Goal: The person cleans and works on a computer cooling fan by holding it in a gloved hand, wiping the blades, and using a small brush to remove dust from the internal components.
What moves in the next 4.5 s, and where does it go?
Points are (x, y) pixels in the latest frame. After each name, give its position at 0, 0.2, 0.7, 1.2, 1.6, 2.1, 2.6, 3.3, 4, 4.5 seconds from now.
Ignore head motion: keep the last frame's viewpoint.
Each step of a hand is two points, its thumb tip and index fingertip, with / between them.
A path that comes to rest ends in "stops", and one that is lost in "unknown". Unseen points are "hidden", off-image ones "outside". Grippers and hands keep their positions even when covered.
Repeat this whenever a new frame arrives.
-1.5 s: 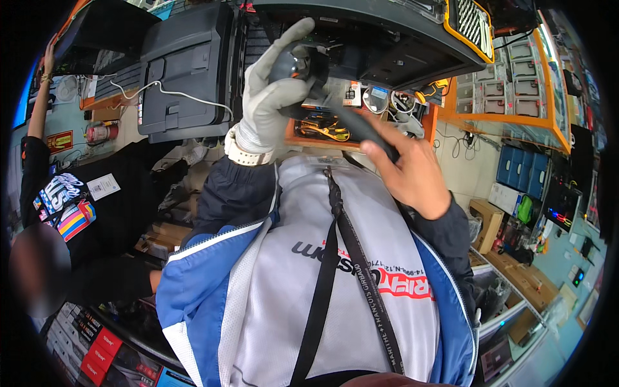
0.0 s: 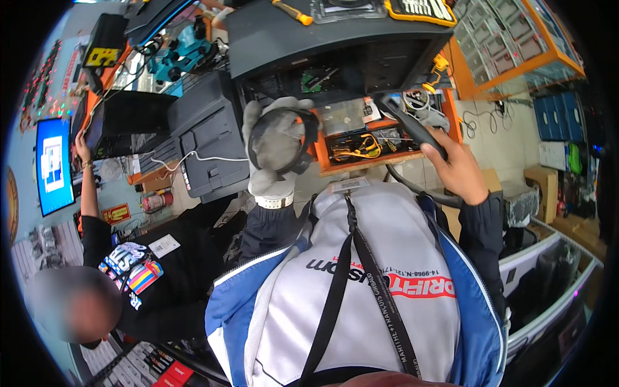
black vacuum brush nozzle with hose: (412, 126) (392, 138) (353, 152) (363, 147) (384, 140) (367, 155) (373, 142) (388, 108) (391, 124) (404, 138)
black plastic fan shroud ring: (281, 141) (287, 139) (274, 148) (279, 154) (285, 153) (279, 156) (278, 164) (234, 146) outside outside
left hand: (269, 187)/(255, 100) (249, 183)/(275, 99) (231, 184)/(265, 113) (240, 181)/(283, 124) (249, 185)/(294, 130) (253, 188)/(288, 133) (257, 195)/(292, 148) (206, 182)/(222, 111) outside unknown
right hand: (423, 146)/(421, 130) (411, 164)/(404, 136) (390, 177)/(376, 156) (395, 167)/(382, 147) (404, 160)/(387, 142) (402, 166)/(388, 148) (400, 172)/(388, 149) (407, 136)/(400, 122) (398, 152)/(406, 133) (405, 169)/(416, 151)

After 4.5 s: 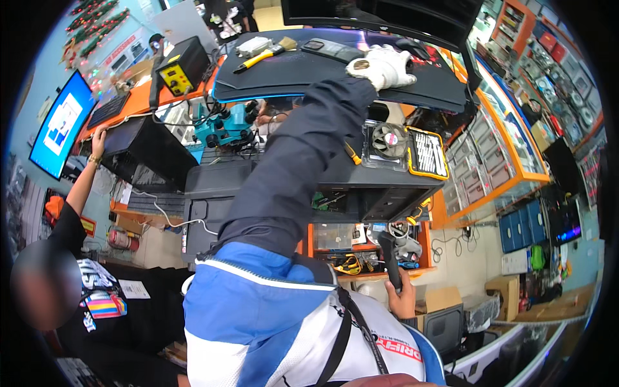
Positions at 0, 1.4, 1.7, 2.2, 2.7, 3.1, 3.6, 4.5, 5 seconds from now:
black vacuum brush nozzle with hose: (390, 259) (416, 239) (416, 229) (430, 228) (420, 253) (379, 258) (344, 280) (372, 285) (405, 274)
black plastic fan shroud ring: (408, 66) (381, 49) (381, 49) (381, 49) hidden hidden hidden hidden hidden
round cooling fan with sticker and cable: (390, 140) (390, 140) (385, 161) (376, 199) (363, 240) (342, 261) (324, 254) (344, 257) (352, 263)
left hand: (417, 82)/(406, 57) (384, 170)/(366, 128) (409, 159)/(385, 116) (403, 145)/(374, 102) (378, 249)/(370, 229) (348, 273)/(327, 242) (332, 273)/(309, 236) (353, 273)/(324, 231) (357, 277)/(340, 241)
right hand: (388, 283)/(397, 269) (409, 263)/(415, 244) (411, 259)/(421, 235) (418, 256)/(424, 240) (421, 267)/(422, 245) (392, 285)/(387, 262) (363, 300)/(359, 276) (390, 304)/(393, 282) (405, 309)/(408, 288)

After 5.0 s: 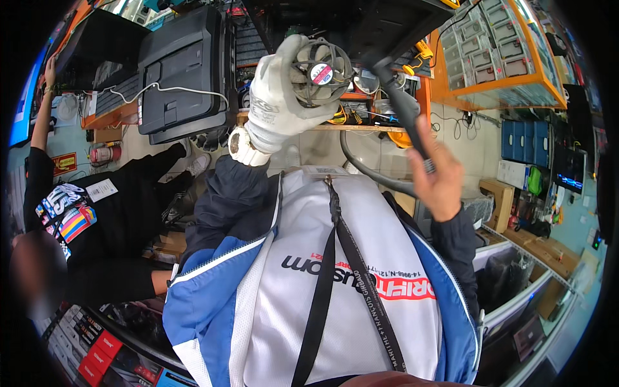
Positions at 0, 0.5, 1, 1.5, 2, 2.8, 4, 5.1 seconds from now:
black vacuum brush nozzle with hose: (402, 106) (404, 111) (393, 121) (388, 126) (377, 133) (387, 123) (418, 95) (458, 92)
round cooling fan with sticker and cable: (320, 74) (325, 75) (367, 80) (367, 86) (350, 83) (341, 79) (364, 112) (364, 122)
left hand: (332, 101)/(298, 36) (302, 72)/(317, 50) (332, 67)/(365, 62) (342, 80)/(365, 69) (319, 73)/(344, 59) (310, 73)/(336, 52) (359, 128)/(335, 77) (350, 117)/(356, 97)
right hand: (401, 161)/(406, 126) (404, 154)/(419, 124) (395, 163)/(406, 134) (398, 160)/(411, 130) (395, 167)/(405, 137) (398, 163)/(408, 135) (385, 124)/(384, 119) (414, 119)/(421, 105)

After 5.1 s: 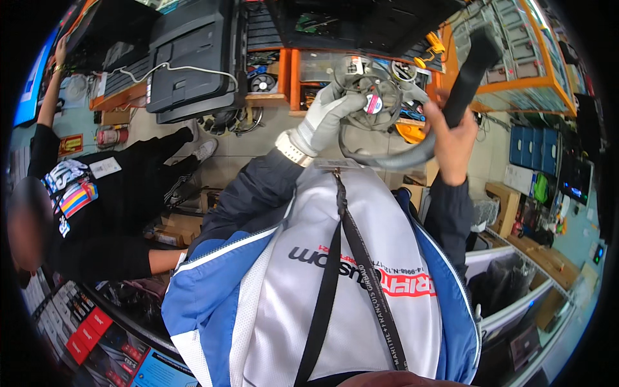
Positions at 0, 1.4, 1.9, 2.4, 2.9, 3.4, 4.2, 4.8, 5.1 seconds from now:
black vacuum brush nozzle with hose: (468, 79) (387, 108) (383, 116) (393, 103) (388, 101) (393, 96) (383, 103) stops
round cooling fan with sticker and cable: (372, 103) (347, 83) (339, 81) (348, 76) (348, 69) (351, 67) (334, 61) (341, 52) (344, 48)
left hand: (358, 97)/(365, 79) (357, 94)/(347, 63) (350, 93)/(342, 70) (356, 88)/(345, 62) (359, 83)/(346, 62) (356, 79)/(341, 59) (349, 78)/(324, 54) (346, 65)/(323, 27) (347, 64)/(333, 30)
right hand: (423, 103)/(431, 91) (394, 136)/(401, 112) (398, 135)/(405, 107) (397, 133)/(406, 107) (391, 131)/(406, 105) (391, 131)/(401, 107) (391, 126)/(401, 102) (390, 133)/(398, 109) (391, 138)/(396, 114)

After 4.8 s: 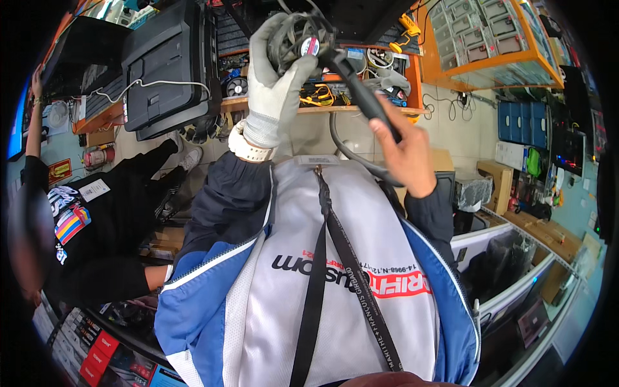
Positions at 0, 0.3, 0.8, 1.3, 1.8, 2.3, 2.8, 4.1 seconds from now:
black vacuum brush nozzle with hose: (362, 95) (360, 93) (341, 98) (337, 94) (335, 87) (336, 89) (356, 90) (351, 95)
round cooling fan with sticker and cable: (304, 45) (307, 41) (302, 41) (286, 53) (279, 51) (280, 49) (292, 54) (295, 49)
left hand: (310, 58)/(282, 22) (311, 58)/(294, 23) (295, 42)/(298, 22) (288, 56)/(281, 44) (271, 50)/(279, 34) (274, 43)/(278, 38) (288, 46)/(288, 44) (288, 45)/(283, 39)
right hand: (367, 124)/(374, 98) (369, 130)/(372, 104) (359, 123)/(363, 96) (350, 118)/(355, 93) (351, 110)/(354, 87) (352, 110)/(359, 88) (368, 108)/(372, 78) (371, 119)/(369, 86)

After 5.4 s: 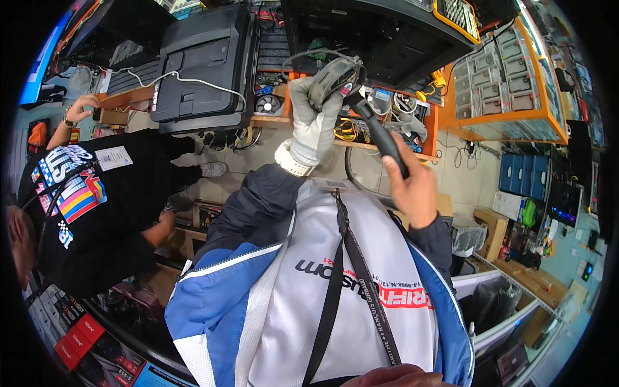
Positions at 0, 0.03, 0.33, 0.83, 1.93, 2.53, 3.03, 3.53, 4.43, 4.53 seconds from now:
black vacuum brush nozzle with hose: (379, 134) (375, 142) (369, 144) (350, 137) (348, 139) (359, 130) (348, 118) (350, 107) (338, 119) (345, 113)
round cooling fan with sticker and cable: (336, 84) (333, 82) (323, 84) (319, 79) (317, 78) (317, 88) (309, 89) (288, 86) (279, 87) (285, 89)
left hand: (335, 97)/(317, 86) (331, 97)/(314, 86) (321, 91)/(306, 83) (302, 78)/(303, 72) (297, 80)/(293, 62) (302, 88)/(309, 75) (294, 93)/(297, 76) (283, 91)/(275, 70) (293, 102)/(264, 69) (294, 103)/(266, 68)
right hand: (378, 164)/(387, 139) (375, 166)/(384, 140) (367, 167)/(376, 137) (359, 162)/(368, 131) (362, 160)/(372, 127) (363, 140)/(374, 114) (360, 135)/(371, 107) (349, 138)/(361, 107) (344, 142)/(354, 112) (347, 142)/(357, 112)

